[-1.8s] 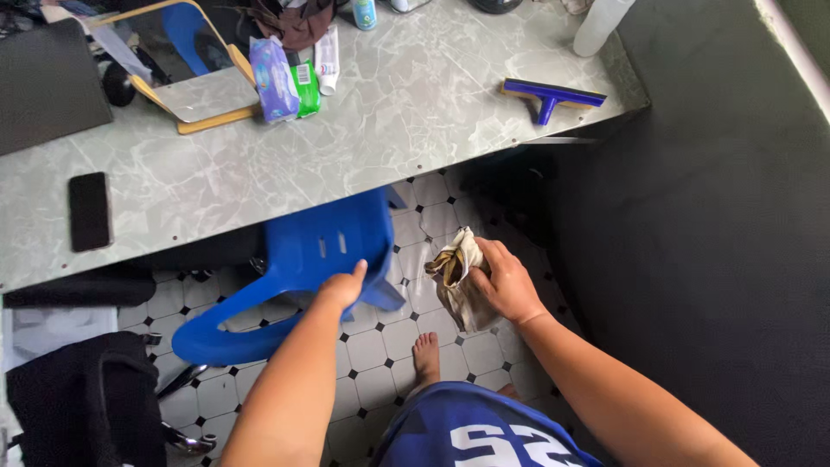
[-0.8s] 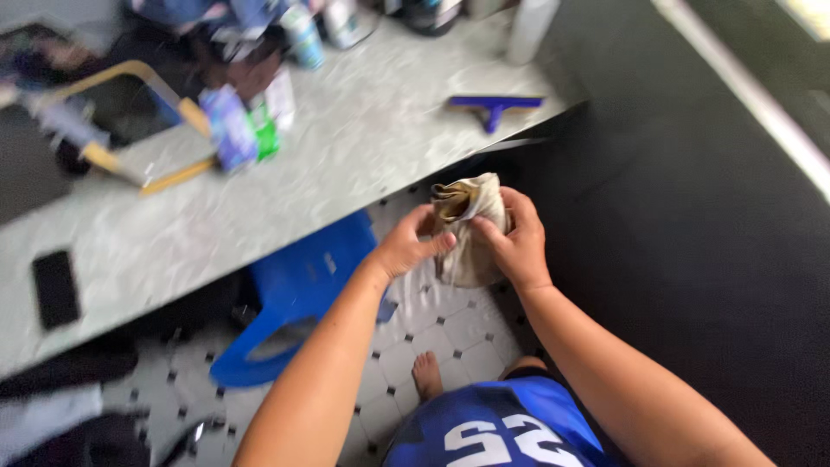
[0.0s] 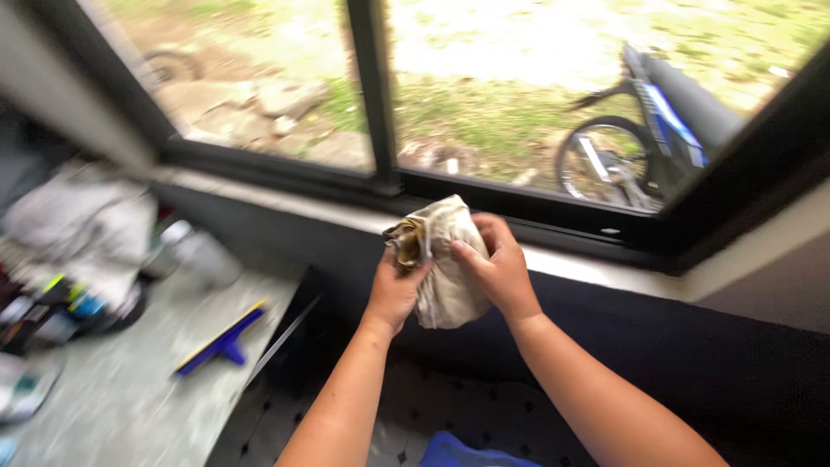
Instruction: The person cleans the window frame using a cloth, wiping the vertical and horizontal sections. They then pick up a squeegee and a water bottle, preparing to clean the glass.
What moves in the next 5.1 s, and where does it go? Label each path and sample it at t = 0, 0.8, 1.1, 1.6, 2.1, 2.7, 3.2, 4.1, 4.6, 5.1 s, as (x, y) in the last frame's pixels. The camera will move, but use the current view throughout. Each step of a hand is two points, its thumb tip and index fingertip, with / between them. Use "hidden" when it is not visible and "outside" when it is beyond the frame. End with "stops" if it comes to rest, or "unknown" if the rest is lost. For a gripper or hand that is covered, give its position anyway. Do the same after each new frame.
beige cleaning cloth: (441, 259) (430, 202) (434, 202) (513, 217) (568, 222) (555, 227) (525, 225) (570, 244) (495, 228) (494, 231)
left hand: (433, 258)/(425, 234) (409, 200)/(399, 169) (415, 199)/(403, 170) (482, 209)/(464, 185) (482, 212)/(468, 193) (476, 215)/(466, 195) (475, 221)/(464, 196) (470, 215)/(459, 194) (464, 230)/(459, 196) (460, 232)/(453, 195)
right hand: (453, 243)/(464, 220) (409, 206)/(402, 170) (412, 202)/(408, 174) (512, 227)/(518, 189) (562, 227)/(565, 199) (555, 228)/(555, 201) (520, 229)/(510, 201) (571, 235)/(568, 216) (482, 218)/(479, 209) (489, 226)/(485, 210)

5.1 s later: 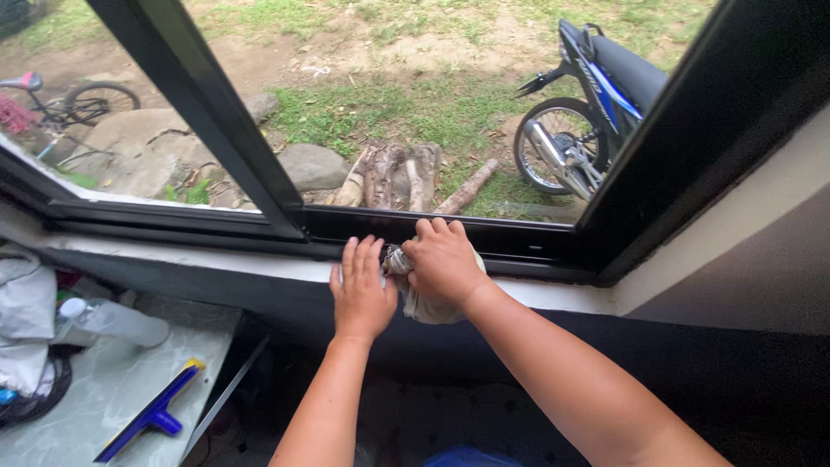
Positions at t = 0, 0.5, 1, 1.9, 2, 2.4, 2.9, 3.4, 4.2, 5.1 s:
beige cleaning cloth: (423, 282) (463, 285) (465, 285) (524, 291) (509, 289) (456, 283) (533, 287) (477, 279) (518, 285) (474, 288)
right hand: (416, 277)/(411, 257) (464, 278)/(453, 252) (463, 276)/(454, 255) (518, 280)/(510, 257) (504, 278)/(497, 255) (448, 277)/(445, 258) (530, 277)/(526, 253) (464, 279)/(459, 254) (506, 280)/(502, 254) (468, 283)/(463, 256)

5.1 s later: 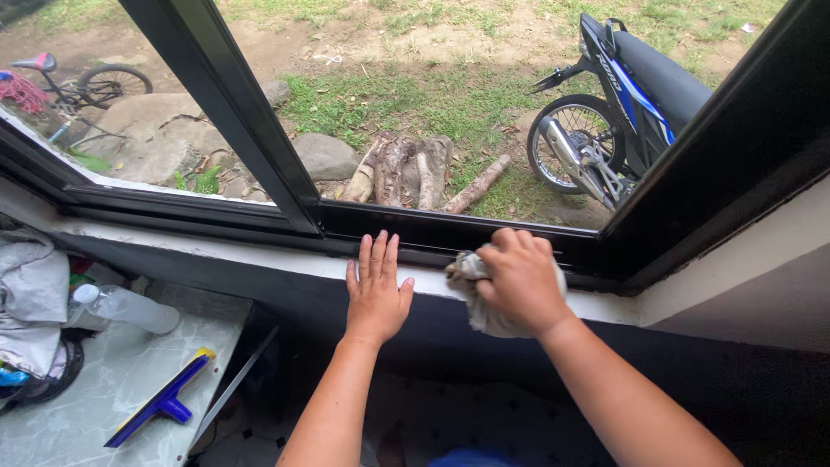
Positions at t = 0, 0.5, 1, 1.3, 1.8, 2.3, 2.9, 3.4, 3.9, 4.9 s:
beige cleaning cloth: (490, 291) (514, 292) (457, 284) (484, 292) (480, 285) (444, 279) (502, 291) (448, 280) (461, 289) (452, 285)
right hand: (484, 285)/(481, 258) (503, 287)/(499, 261) (440, 283)/(436, 258) (476, 286)/(472, 257) (464, 284)/(460, 255) (423, 281)/(421, 258) (488, 284)/(487, 259) (418, 281)/(419, 258) (445, 283)/(444, 255) (426, 279)/(431, 255)

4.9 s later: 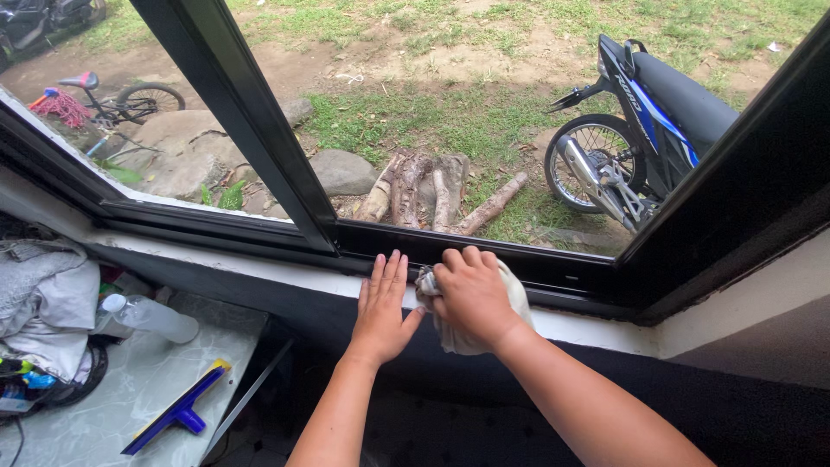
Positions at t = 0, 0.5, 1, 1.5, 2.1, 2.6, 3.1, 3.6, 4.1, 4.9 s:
beige cleaning cloth: (462, 307) (481, 312) (538, 323) (456, 301) (503, 312) (466, 305) (454, 304) (544, 322) (475, 306) (551, 323)
right hand: (436, 300)/(441, 277) (462, 305)/(462, 278) (516, 311)/(520, 287) (419, 293)/(424, 276) (483, 304)/(489, 279) (436, 293)/(441, 273) (436, 291)/(433, 277) (520, 302)/(522, 287) (446, 294)/(444, 278) (525, 309)/(528, 289)

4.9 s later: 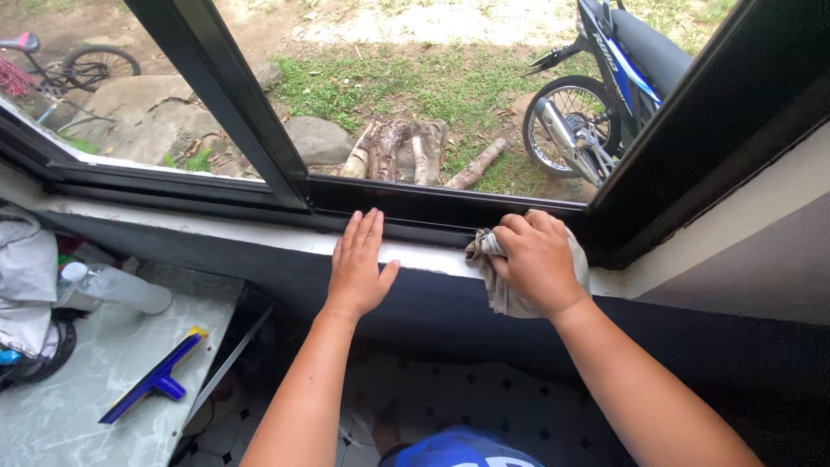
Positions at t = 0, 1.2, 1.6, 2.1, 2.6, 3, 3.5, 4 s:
beige cleaning cloth: (516, 270) (442, 258) (461, 259) (388, 250) (451, 259) (415, 250) (366, 239) (383, 251)
left hand: (396, 262)/(379, 212) (376, 258)/(370, 211) (375, 252)/(362, 209) (348, 255)/(333, 216) (355, 251)/(331, 215) (347, 250)/(323, 210) (321, 250)/(290, 214) (323, 250)/(305, 217)
right hand: (492, 258)/(495, 239) (420, 251)/(424, 233) (435, 247)/(439, 231) (353, 240)/(354, 227) (429, 248)/(431, 230) (389, 239)/(393, 223) (333, 228)/(336, 218) (361, 238)/(361, 223)

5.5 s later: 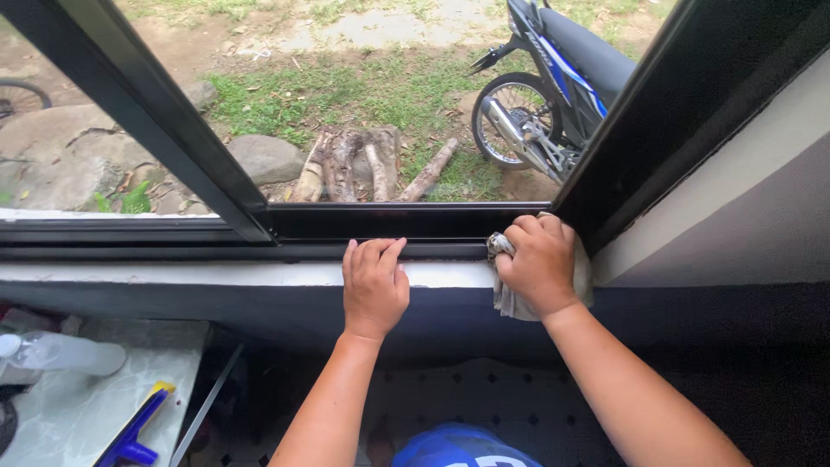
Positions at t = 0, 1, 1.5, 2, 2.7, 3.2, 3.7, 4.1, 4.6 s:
beige cleaning cloth: (529, 272) (544, 273) (444, 283) (422, 305) (399, 319) (386, 340) (359, 333) (384, 333) (400, 354)
left hand: (401, 267)/(402, 241) (406, 271)/(404, 243) (413, 272)/(390, 238) (404, 298)/(393, 277) (337, 322)/(316, 284) (331, 315)/(358, 293) (313, 306)/(326, 292) (331, 319)/(335, 324) (321, 345)/(352, 298)
right hand: (501, 247)/(505, 240) (505, 253)/(508, 243) (449, 252)/(433, 234) (442, 238)/(420, 245) (388, 285)/(367, 281) (401, 263)/(381, 264) (406, 302)/(392, 295) (411, 278)/(408, 273) (422, 312)/(387, 284)

